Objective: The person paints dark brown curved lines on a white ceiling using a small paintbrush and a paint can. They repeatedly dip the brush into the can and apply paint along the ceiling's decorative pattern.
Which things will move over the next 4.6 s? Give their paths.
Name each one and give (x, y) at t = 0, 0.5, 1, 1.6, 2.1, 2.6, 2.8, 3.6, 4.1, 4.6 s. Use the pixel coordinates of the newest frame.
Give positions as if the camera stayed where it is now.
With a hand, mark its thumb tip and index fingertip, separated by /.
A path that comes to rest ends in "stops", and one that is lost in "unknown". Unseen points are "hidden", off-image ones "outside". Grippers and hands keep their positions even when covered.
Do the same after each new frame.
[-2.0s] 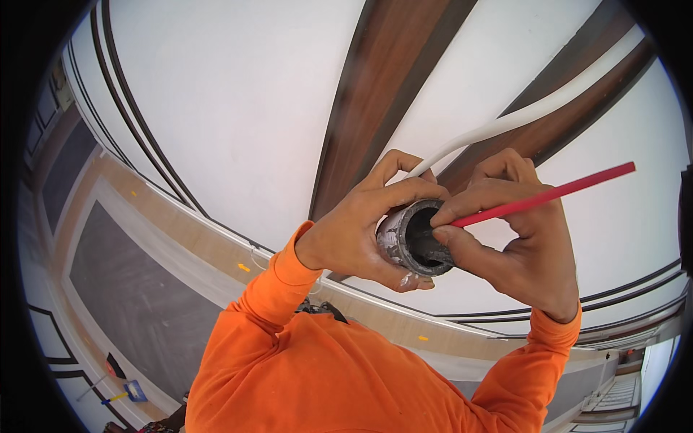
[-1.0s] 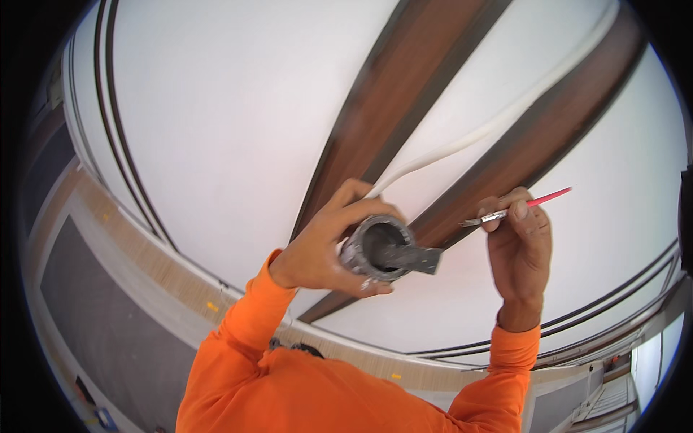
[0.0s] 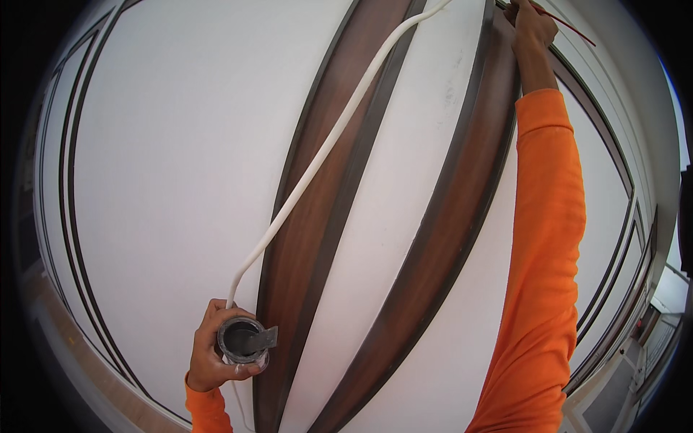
long white cable: (316, 163) (318, 167) (329, 169) (327, 174) (325, 175) (328, 176) (319, 176) stops
left hand: (263, 369)/(249, 319) (264, 374)/(247, 322) (266, 381)/(251, 327) (261, 380)/(247, 328) (260, 383)/(246, 330) (261, 382)/(248, 330) (259, 382)/(244, 330) (259, 378)/(245, 327) stops
right hand: outside outside/(519, 3) (517, 1)/(526, 11) (520, 3)/(531, 15) (519, 9)/(528, 20) (525, 12)/(533, 23) (517, 7)/(516, 11) stops

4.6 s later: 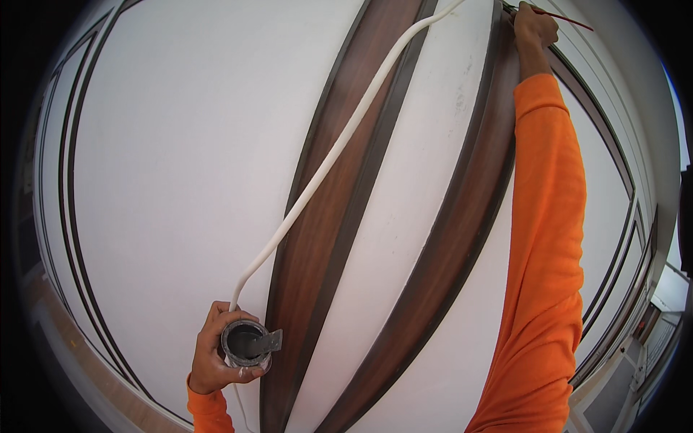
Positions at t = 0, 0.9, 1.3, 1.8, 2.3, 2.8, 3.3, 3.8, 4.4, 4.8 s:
thin red paintbrush: (546, 14) (550, 12) (551, 17) (553, 13) (553, 11) (560, 8) (556, 14) (550, 6) stops
long white cable: (324, 169) (331, 172) (332, 175) (333, 174) (333, 174) (337, 174) (334, 174) (330, 172) stops
right hand: (526, 6)/(527, 12) (524, 4)/(531, 12) (525, 10)/(532, 19) (527, 6)/(537, 18) (527, 5)/(534, 16) (537, 6)/(547, 14) (531, 7)/(538, 17) outside/(531, 11) (525, 4)/(537, 12) (520, 2)/(531, 12)

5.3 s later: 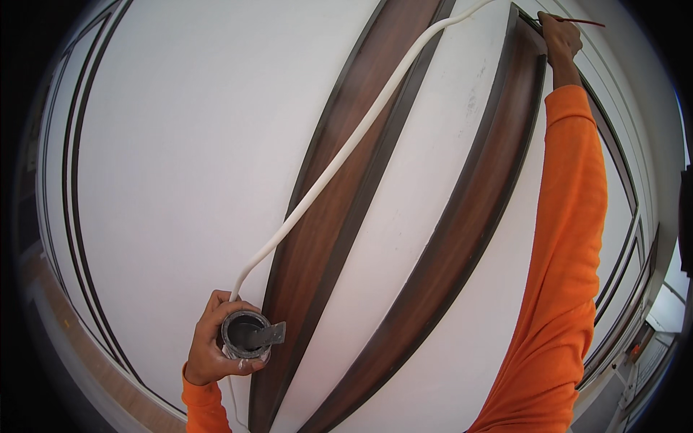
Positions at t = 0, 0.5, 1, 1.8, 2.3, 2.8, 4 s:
small paint can with stir stick: (246, 334) (244, 336) (246, 336) (250, 339) (263, 351) stops
thin red paintbrush: (565, 21) (561, 20) (561, 20) (498, 159) (310, 296) (308, 290) (325, 297)
long white cable: (336, 165) (331, 161) (338, 165) (319, 208) (304, 239) (306, 236) (316, 230)
left hand: (263, 364)/(254, 314) (261, 363)/(251, 313) (264, 364)/(255, 314) (266, 373)/(262, 318) (282, 384)/(273, 324) (280, 388)/(270, 324) (280, 384)/(276, 330)
right hand: (539, 15)/(551, 27) (536, 10)/(545, 22) (536, 12)/(547, 24) (491, 164)/(473, 148) (283, 341)/(273, 325) (277, 338)/(271, 322) (306, 306)/(309, 309)

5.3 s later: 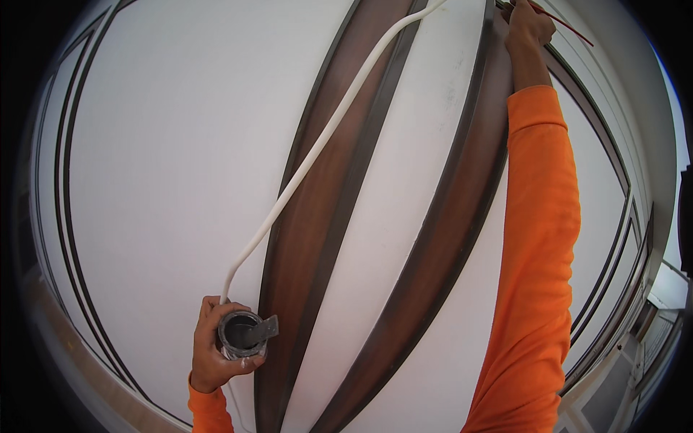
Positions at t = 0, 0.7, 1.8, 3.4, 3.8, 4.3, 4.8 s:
thin red paintbrush: (545, 15) (535, 21) (528, 40) (528, 40) (530, 43) (535, 41) (538, 37)
long white cable: (310, 160) (316, 168) (320, 190) stops
right hand: outside (512, 7)/(515, 15) (498, 29)/(506, 39) (500, 28)/(506, 36) (501, 30)/(508, 39) (505, 29)/(512, 37) (508, 26)/(518, 37)

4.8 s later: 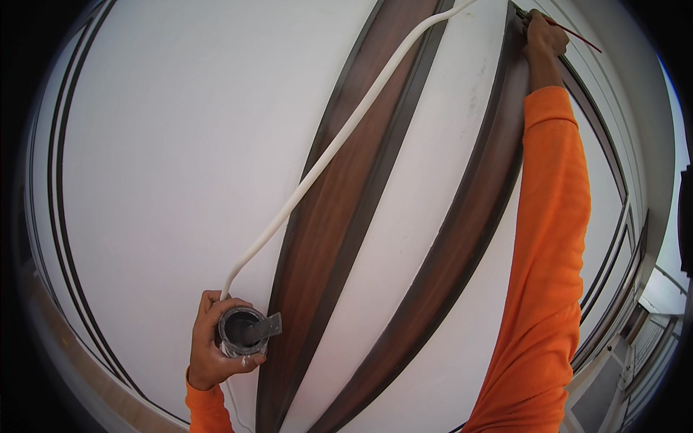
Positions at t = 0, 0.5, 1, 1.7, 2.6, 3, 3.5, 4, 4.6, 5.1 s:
thin red paintbrush: (558, 26) (556, 25) (556, 28) (552, 14) (557, 14) (552, 15) (554, 12) (554, 15) stops
right hand: (528, 11)/(537, 23) (532, 8)/(535, 18) (529, 13)/(539, 27) (530, 5)/(529, 1) (529, 5)/(529, 4) (525, 5)/(523, 4) (527, 1)/outside (527, 5)/(525, 4) (529, 5)/(527, 4) (533, 4)/(531, 3)

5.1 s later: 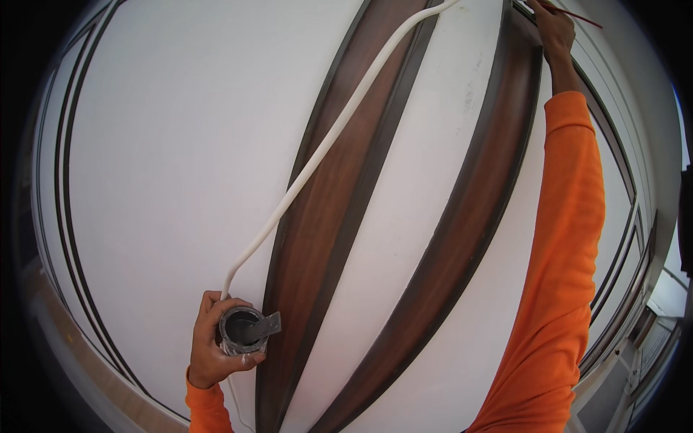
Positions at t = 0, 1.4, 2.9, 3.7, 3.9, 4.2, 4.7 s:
thin red paintbrush: (559, 10) (560, 13) (550, 8) (548, 11) (552, 8) (548, 9) (584, 8)
long white cable: (316, 158) (317, 160) (320, 159) (316, 158) (317, 156) (316, 155) (312, 131)
right hand: outside (533, 2)/(531, 6) outside/(522, 0) (521, 2)/(519, 4) outside/(524, 2) outside/(518, 0) outside

